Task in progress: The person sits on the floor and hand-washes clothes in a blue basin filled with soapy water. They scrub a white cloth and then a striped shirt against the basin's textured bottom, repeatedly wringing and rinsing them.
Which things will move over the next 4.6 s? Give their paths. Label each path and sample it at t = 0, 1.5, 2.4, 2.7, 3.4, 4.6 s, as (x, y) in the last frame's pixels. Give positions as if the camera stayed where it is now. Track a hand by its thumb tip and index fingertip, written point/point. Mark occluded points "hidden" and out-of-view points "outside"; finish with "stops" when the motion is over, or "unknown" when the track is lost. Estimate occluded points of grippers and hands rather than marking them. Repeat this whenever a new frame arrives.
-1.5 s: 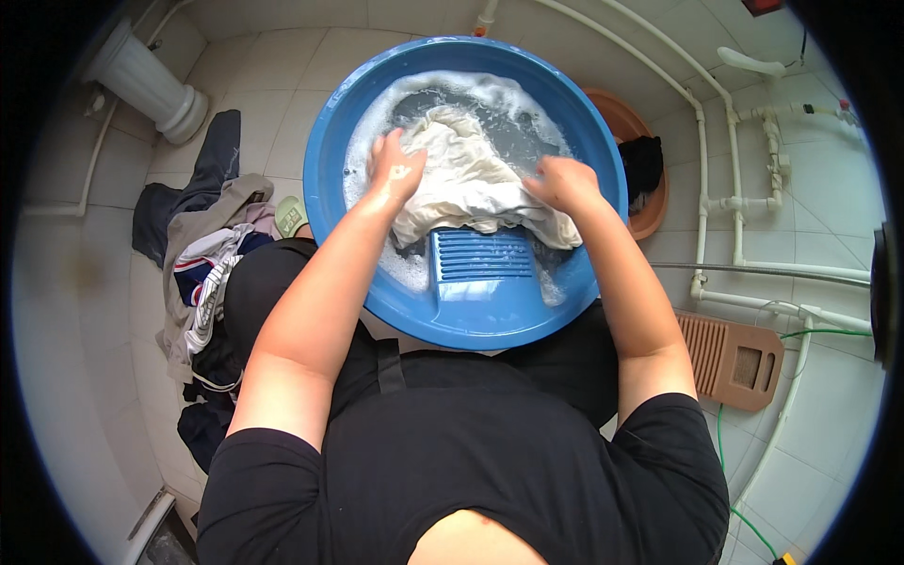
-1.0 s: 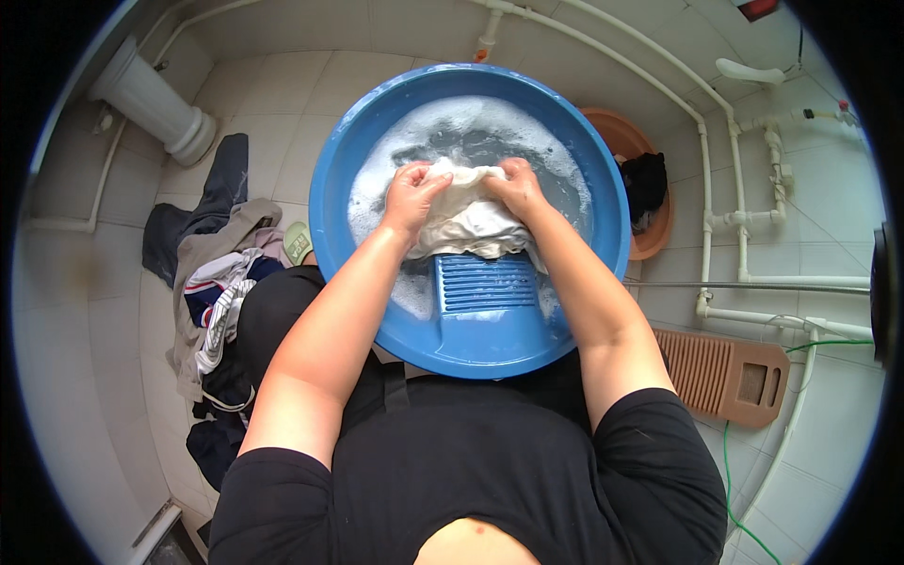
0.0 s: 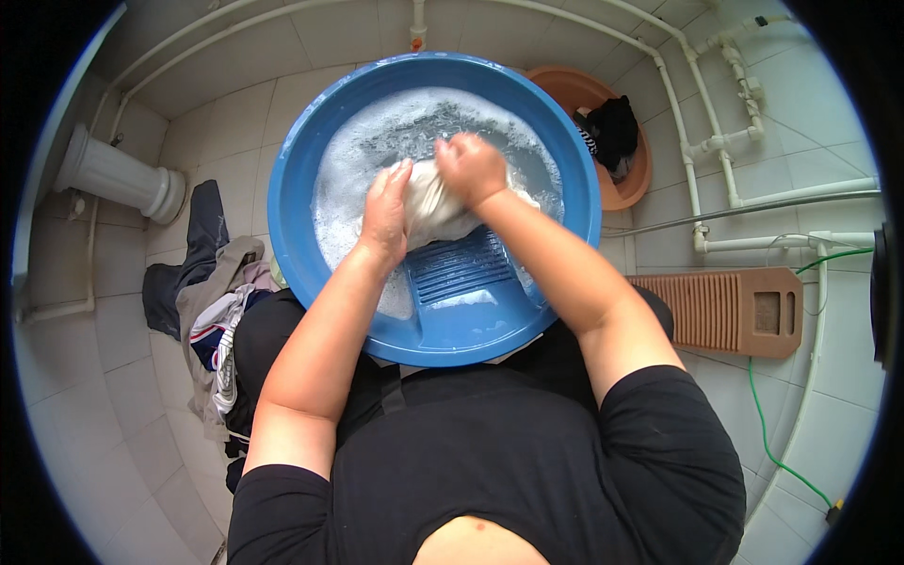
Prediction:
white cloth garment: (438, 201) (453, 191) (488, 11) (448, 130) (455, 145) (462, 181)
left hand: (399, 166)/(408, 164) (426, 232)/(407, 202) (426, 235)/(403, 196) (427, 235)/(405, 194) (431, 238)/(416, 201) (408, 159)/(449, 143)
right hand: (439, 146)/(451, 157) (504, 176)/(514, 160) outside (475, 80)/(483, 62) (497, 168)/(507, 163) (524, 132)/(473, 141)

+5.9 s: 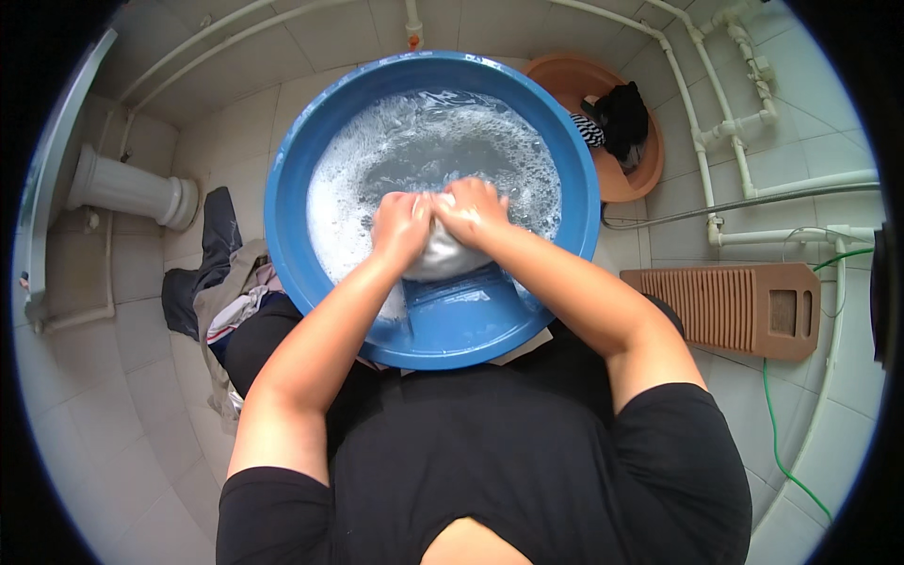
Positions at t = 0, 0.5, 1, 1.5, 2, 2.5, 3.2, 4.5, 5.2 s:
white cloth garment: (441, 243) (435, 239) (434, 250) (444, 276) (439, 268) (438, 256) (462, 170) (439, 155) (430, 172)
left hand: (424, 199)/(419, 204) (417, 199)/(414, 197) (418, 212)/(419, 214) (436, 268)/(431, 269) (421, 238)/(425, 244) (431, 234)/(421, 229) (330, 163)/(345, 169) (442, 183)/(426, 150) (319, 165)/(327, 159)
right hand: (435, 203)/(451, 192) (423, 200)/(438, 195) (431, 214)/(439, 209) (440, 285)/(447, 271) (438, 239)/(439, 237) (454, 224)/(454, 216) (510, 130)/(514, 136) (450, 136)/(454, 152) (519, 88)/(508, 95)

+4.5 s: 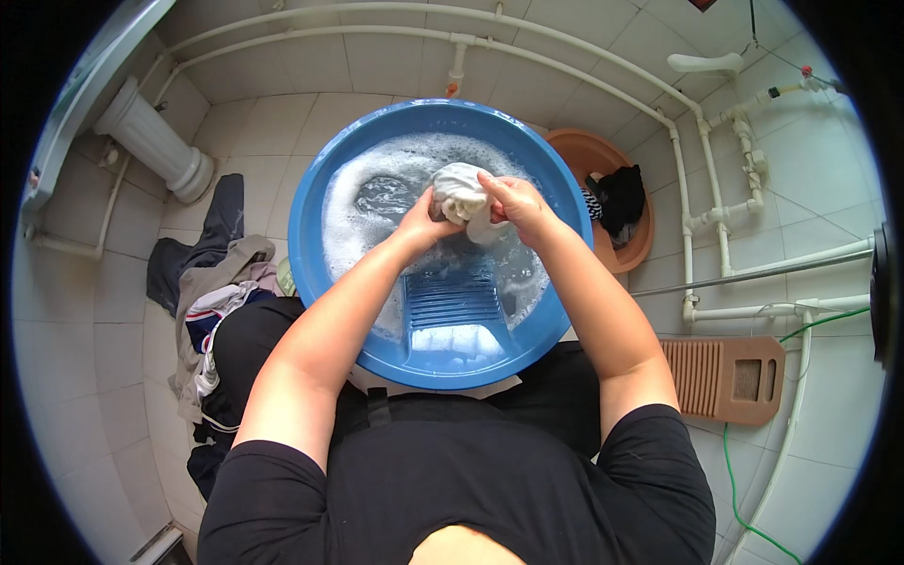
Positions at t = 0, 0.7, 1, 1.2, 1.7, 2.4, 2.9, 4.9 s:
white cloth garment: (462, 198) (451, 211) (453, 224) (443, 231) (447, 227) (464, 237) (454, 242) (466, 262)
left hand: (457, 223)/(449, 192) (351, 179)/(358, 175) (410, 228)/(403, 198) (415, 241)/(395, 202) (415, 220)/(401, 219) (436, 232)/(451, 206) (396, 203)/(426, 207) (446, 242)/(439, 239)
right hand: (479, 183)/(476, 197) (544, 154)/(533, 159) (508, 211)/(507, 192) (477, 233)/(485, 201) (469, 226)/(484, 218) (474, 192)/(461, 202) (479, 211)/(470, 223) (455, 246)/(459, 244)

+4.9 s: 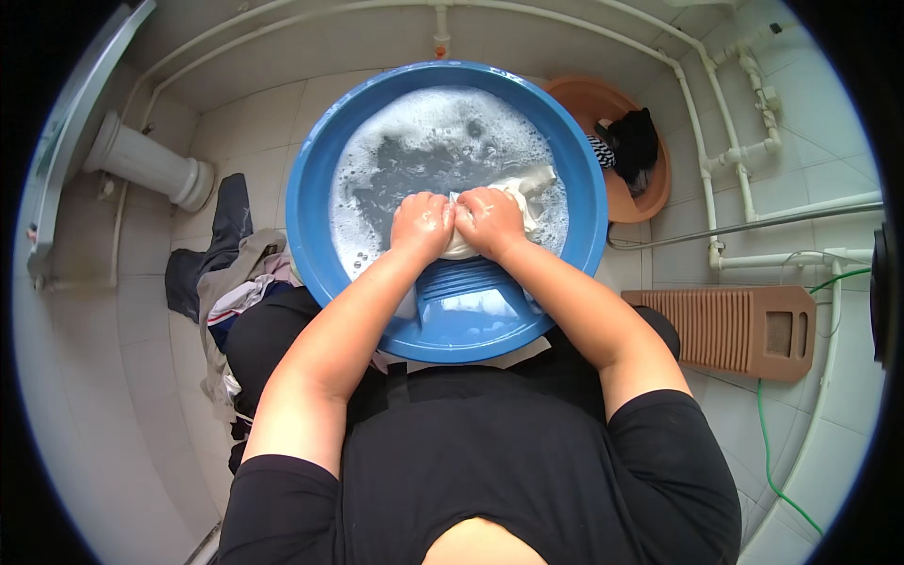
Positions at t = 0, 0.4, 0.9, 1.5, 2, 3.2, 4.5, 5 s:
white cloth garment: (473, 226) (461, 224) (474, 213) (474, 213) (474, 213) (480, 170) (457, 225) (456, 208)
blue wash basin with built-in washboard: (446, 212) (446, 212) (478, 187) (512, 171) (517, 166) (450, 206) stops
left hand: (450, 208)/(443, 206) (421, 217)/(411, 187) (369, 246)/(390, 244) (398, 235)/(418, 219) (397, 223)/(415, 213) (299, 197)/(305, 188) (436, 192)/(438, 192) (427, 184)/(417, 177)
right hand: (459, 211)/(463, 208) (473, 234)/(475, 201) (597, 189)/(614, 164) (615, 221)/(621, 226) (619, 225)/(625, 230) (502, 151)/(513, 144) (453, 203)/(463, 194) (442, 183)/(456, 176)

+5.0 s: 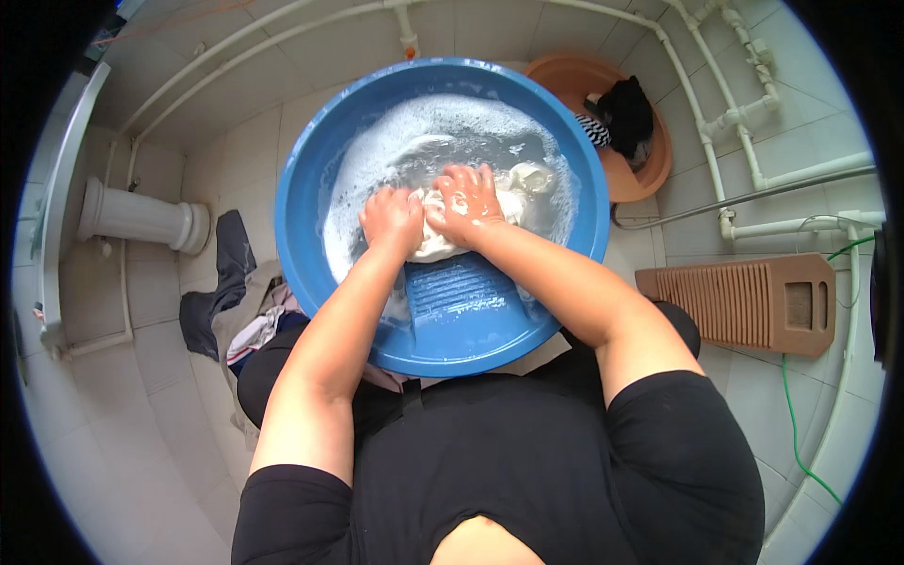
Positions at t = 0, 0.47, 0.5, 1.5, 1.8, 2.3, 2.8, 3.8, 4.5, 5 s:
white cloth garment: (449, 219) (459, 230) (460, 227) (459, 257) (469, 245) (460, 243) (463, 227) (463, 227) (476, 180) (458, 165)
left hand: (416, 198)/(405, 191) (430, 203)/(421, 211) (427, 196)/(417, 203) (446, 267)/(426, 252) (440, 226)/(432, 238) (439, 209)/(431, 221) (305, 245)/(284, 239) (313, 262)/(304, 256) (412, 247)/(403, 230) (434, 220)/(435, 214)
right hand: (429, 197)/(443, 187) (437, 221)/(448, 205) (435, 209)/(447, 193) (465, 294)/(465, 259) (447, 263)/(449, 233) (449, 233)/(459, 214) (590, 173)/(613, 151) (596, 189)/(607, 178) (517, 160)/(519, 147) (501, 182)/(511, 177)

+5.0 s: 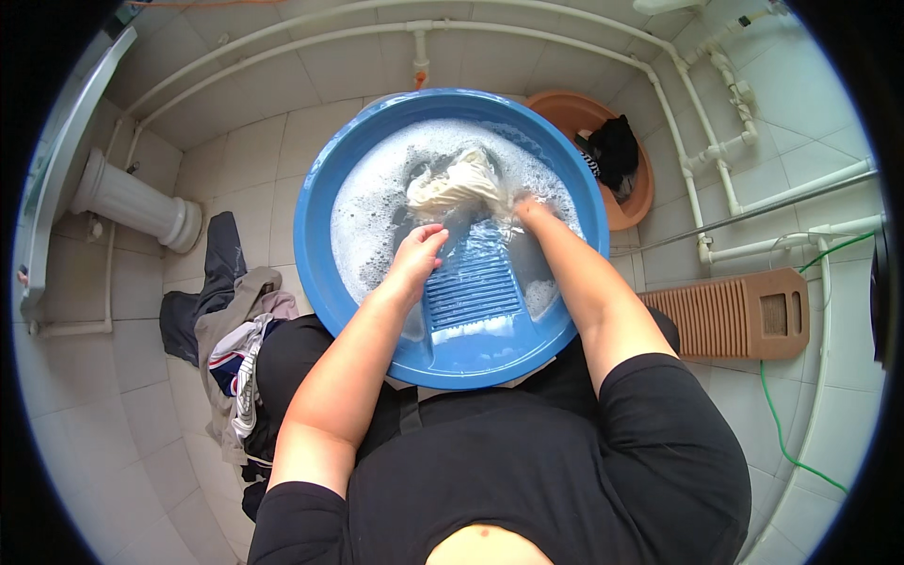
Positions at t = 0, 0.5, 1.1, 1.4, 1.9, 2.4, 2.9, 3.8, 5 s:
white cloth garment: (460, 186) (436, 208) (438, 213) (449, 209) (442, 202) (463, 208) (430, 209) (452, 222) (452, 236)
left hand: (445, 232)/(443, 228) (411, 195)/(448, 188) (415, 219)/(436, 213) (415, 204)/(428, 206) (462, 220)/(447, 217) (407, 200)/(410, 211) (415, 203)/(436, 208) (446, 209)/(435, 205) (429, 203)/(456, 207)
right hand: (500, 204)/(508, 202) (414, 261)/(414, 233) (414, 254)/(420, 239) (491, 178)/(505, 179) (472, 188)/(475, 189) (520, 198)/(531, 179) (467, 235)/(454, 217) (465, 183)/(481, 193) (467, 222)/(474, 203)

